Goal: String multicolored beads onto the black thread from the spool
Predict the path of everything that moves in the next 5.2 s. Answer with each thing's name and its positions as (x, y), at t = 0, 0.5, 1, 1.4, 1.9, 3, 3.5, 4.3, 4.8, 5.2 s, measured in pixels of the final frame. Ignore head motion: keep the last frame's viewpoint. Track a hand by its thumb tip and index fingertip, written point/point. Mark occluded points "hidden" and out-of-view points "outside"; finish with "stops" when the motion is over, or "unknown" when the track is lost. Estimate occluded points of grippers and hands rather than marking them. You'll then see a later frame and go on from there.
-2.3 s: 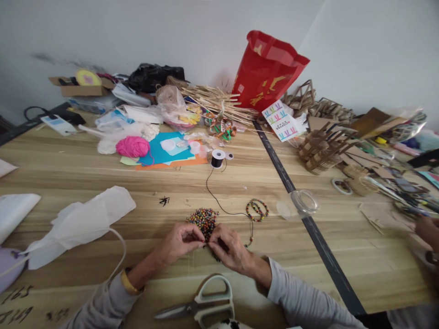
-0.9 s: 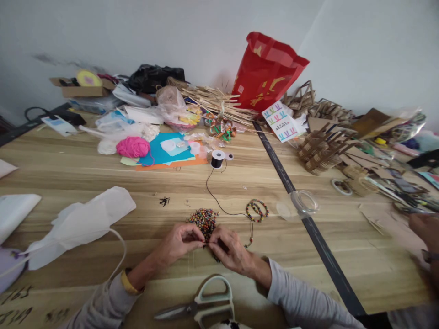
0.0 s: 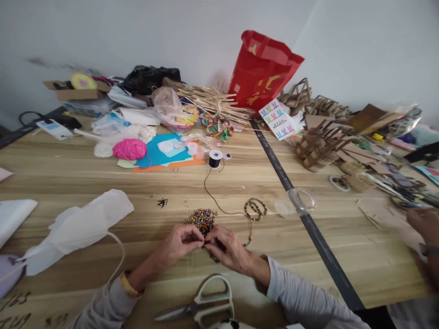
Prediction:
right hand: (208, 246)/(207, 247) (212, 241)/(211, 244) stops

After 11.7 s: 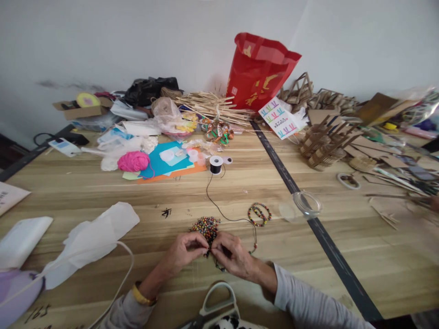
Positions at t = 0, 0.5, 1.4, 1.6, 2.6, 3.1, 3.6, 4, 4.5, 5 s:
black thread strung with beads: (255, 245) (255, 245) (255, 245) (255, 245) (255, 244) (255, 245) (231, 262) (253, 247) (251, 243) (252, 243)
right hand: (215, 251)/(214, 255) (214, 251)/(214, 255) (212, 252)/(212, 255) (211, 253)/(212, 252) (211, 257)/(214, 256) (211, 257)/(213, 256) (225, 261)/(227, 254) (205, 262)/(209, 254) (207, 255)/(212, 254) (208, 256)/(213, 256)

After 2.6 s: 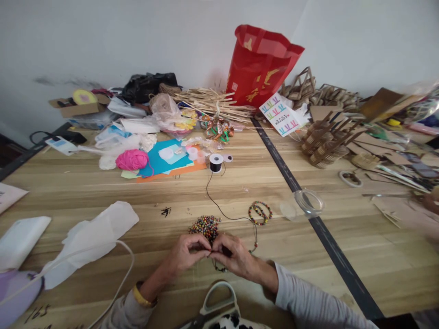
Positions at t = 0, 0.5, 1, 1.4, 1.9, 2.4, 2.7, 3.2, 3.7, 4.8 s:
black thread strung with beads: (256, 244) (256, 244) (232, 263) (254, 247) (252, 242) (253, 243) (253, 243) (253, 242) (254, 240) (256, 238)
left hand: (210, 253)/(210, 253) (211, 253)/(209, 255) (207, 253)/(205, 255) (206, 253)/(205, 256) (205, 248)/(204, 254) (208, 256)/(208, 255) (207, 252)/(205, 257) (205, 252)/(199, 262) outside/(211, 319) (196, 314)/(208, 307)
right hand: (211, 257)/(215, 255) (211, 257)/(213, 256) (225, 262)/(228, 254) (205, 263)/(209, 254) (206, 255)/(212, 254) (208, 257)/(213, 256) (207, 257)/(212, 257) (209, 254)/(214, 255) (210, 250)/(215, 252) (213, 249)/(216, 249)

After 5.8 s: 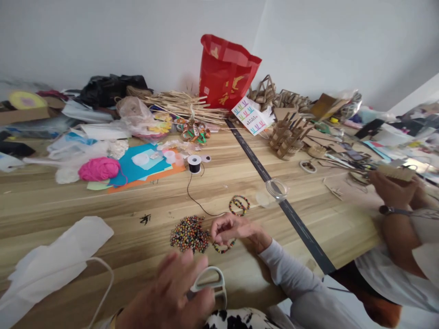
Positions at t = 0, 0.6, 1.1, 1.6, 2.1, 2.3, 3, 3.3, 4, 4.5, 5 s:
black thread strung with beads: (230, 245) (232, 222) (232, 224) (233, 226) (233, 227) (232, 225) (231, 223) (231, 222) (231, 222) (223, 249) (230, 222)
right hand: (216, 243)/(216, 242) (207, 255)/(206, 255) (199, 253)/(202, 251) (196, 249)/(199, 250) (195, 249)/(198, 248) (197, 244)/(200, 246) (201, 241)/(205, 242) (201, 241)/(205, 242) (201, 242)/(205, 242) (230, 244)/(228, 242) (209, 253)/(210, 251)

